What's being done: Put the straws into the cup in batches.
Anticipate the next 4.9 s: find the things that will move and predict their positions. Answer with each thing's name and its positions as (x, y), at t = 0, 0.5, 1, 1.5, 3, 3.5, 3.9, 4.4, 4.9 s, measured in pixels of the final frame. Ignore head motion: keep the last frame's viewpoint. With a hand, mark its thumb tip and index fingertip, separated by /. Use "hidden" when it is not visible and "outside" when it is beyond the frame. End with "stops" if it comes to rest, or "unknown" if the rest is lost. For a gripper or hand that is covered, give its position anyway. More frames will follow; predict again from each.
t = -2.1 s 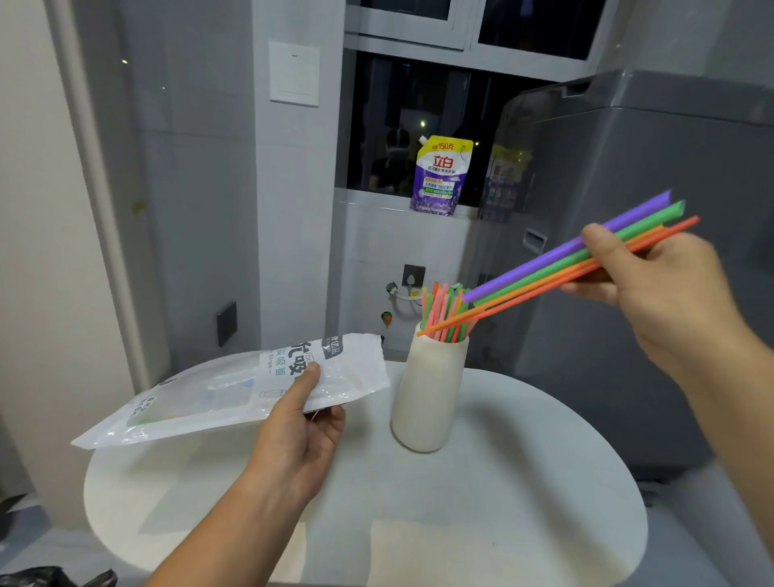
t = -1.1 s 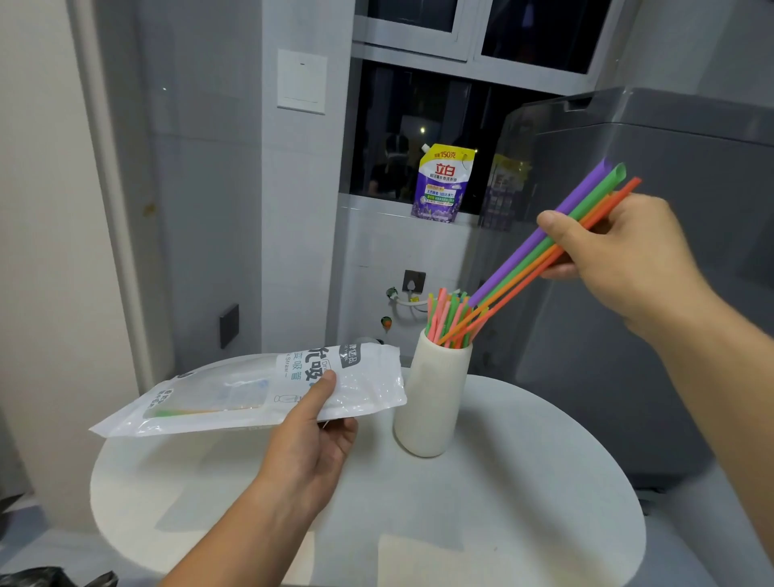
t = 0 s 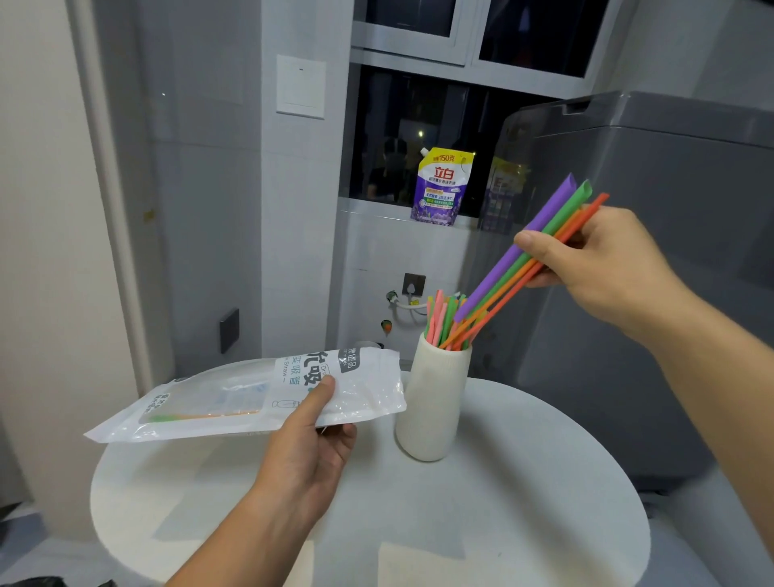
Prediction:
white plastic straw package: (259, 395) (263, 395) (260, 395) (263, 396) (265, 393) (272, 388) (279, 346) (315, 325) (286, 374)
bunch of purple, green and orange straws: (524, 266) (495, 266) (477, 280) (482, 282) (447, 328) stops
pair of green and orange straws: (200, 416) (209, 415) (207, 414) (208, 415) (212, 414) (220, 398) (250, 357) (312, 343) (422, 393)
left hand: (340, 376)/(332, 365) (343, 379)/(337, 368) (342, 379)/(334, 367) (344, 381)/(336, 369) (345, 381)/(338, 371) (351, 381)/(345, 366) (379, 399)/(368, 367) (358, 385)/(354, 362) (340, 377)/(336, 363)
right hand: (523, 230)/(521, 239) (484, 233)/(490, 234) (468, 248)/(477, 250) (476, 246)/(488, 250) (441, 285)/(445, 267) (439, 285)/(452, 257) (454, 388)/(411, 389) (408, 435)/(378, 450) (429, 384)/(424, 382)

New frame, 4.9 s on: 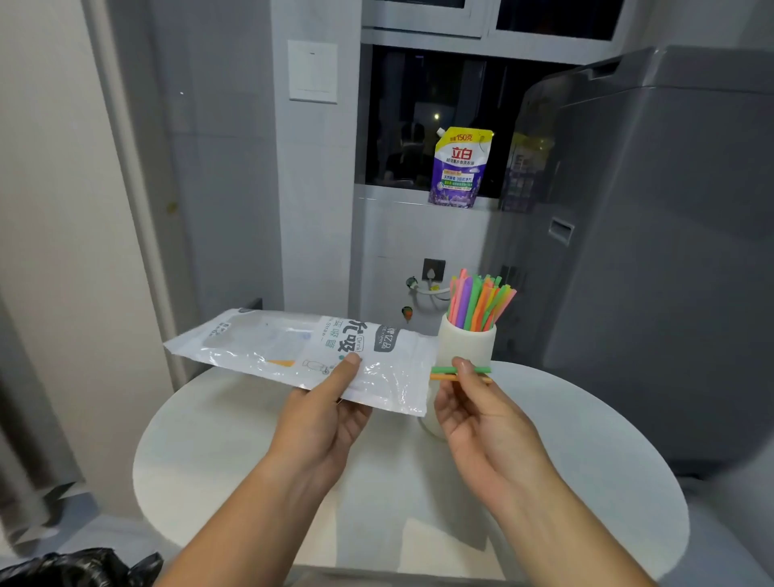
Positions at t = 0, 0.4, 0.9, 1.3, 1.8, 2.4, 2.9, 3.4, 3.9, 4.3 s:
white plastic straw package: (308, 357) (282, 362) (300, 366) (298, 364) (302, 364) (308, 365) stops
pair of green and orange straws: (445, 373) (503, 302) (586, 255) (592, 244) (599, 241) (574, 229) (558, 224) (558, 222) (550, 218) (547, 218)
left hand: (361, 359)/(357, 345) (335, 351)/(332, 344) (350, 356)/(346, 346) (350, 357)/(345, 344) (353, 358)/(347, 345) (357, 359)/(351, 346) stops
right hand: (451, 364)/(447, 362) (570, 270)/(552, 284) (652, 185)/(641, 205) (655, 167)/(646, 184) (666, 162)/(653, 182) (621, 144)/(612, 170) (591, 137)/(588, 161) (594, 134)/(590, 153) (578, 122)/(577, 145) (570, 120)/(571, 148)

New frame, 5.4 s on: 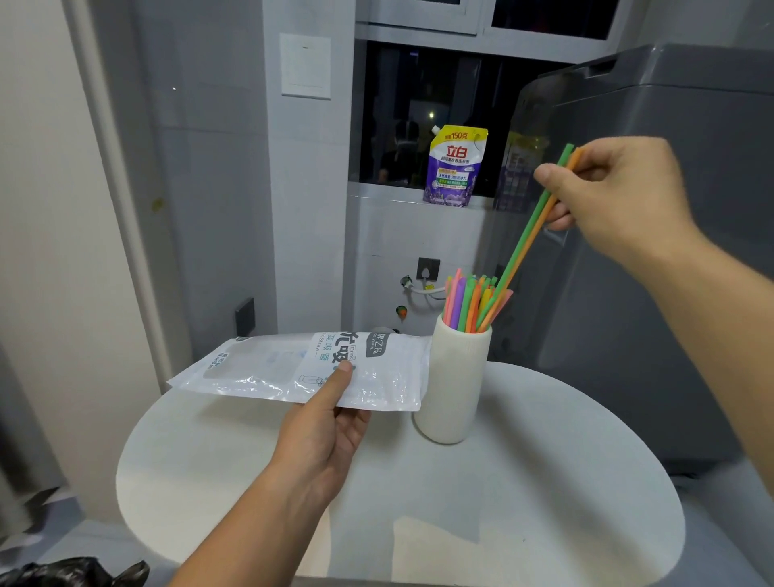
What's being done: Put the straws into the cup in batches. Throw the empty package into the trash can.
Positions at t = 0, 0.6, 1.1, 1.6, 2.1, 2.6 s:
white plastic straw package: (305, 369) (309, 373) (308, 366) (245, 382) outside outside
pair of green and orange straws: (526, 240) (493, 290) hidden hidden hidden hidden
left hand: (356, 365)/(351, 352) (357, 367)/(354, 353) (360, 367)/(357, 354) (290, 385)/(302, 367) outside outside
right hand: (541, 163)/(547, 180) (473, 238)/(485, 218) (444, 281)/(449, 250) (405, 333)/(384, 355) outside outside

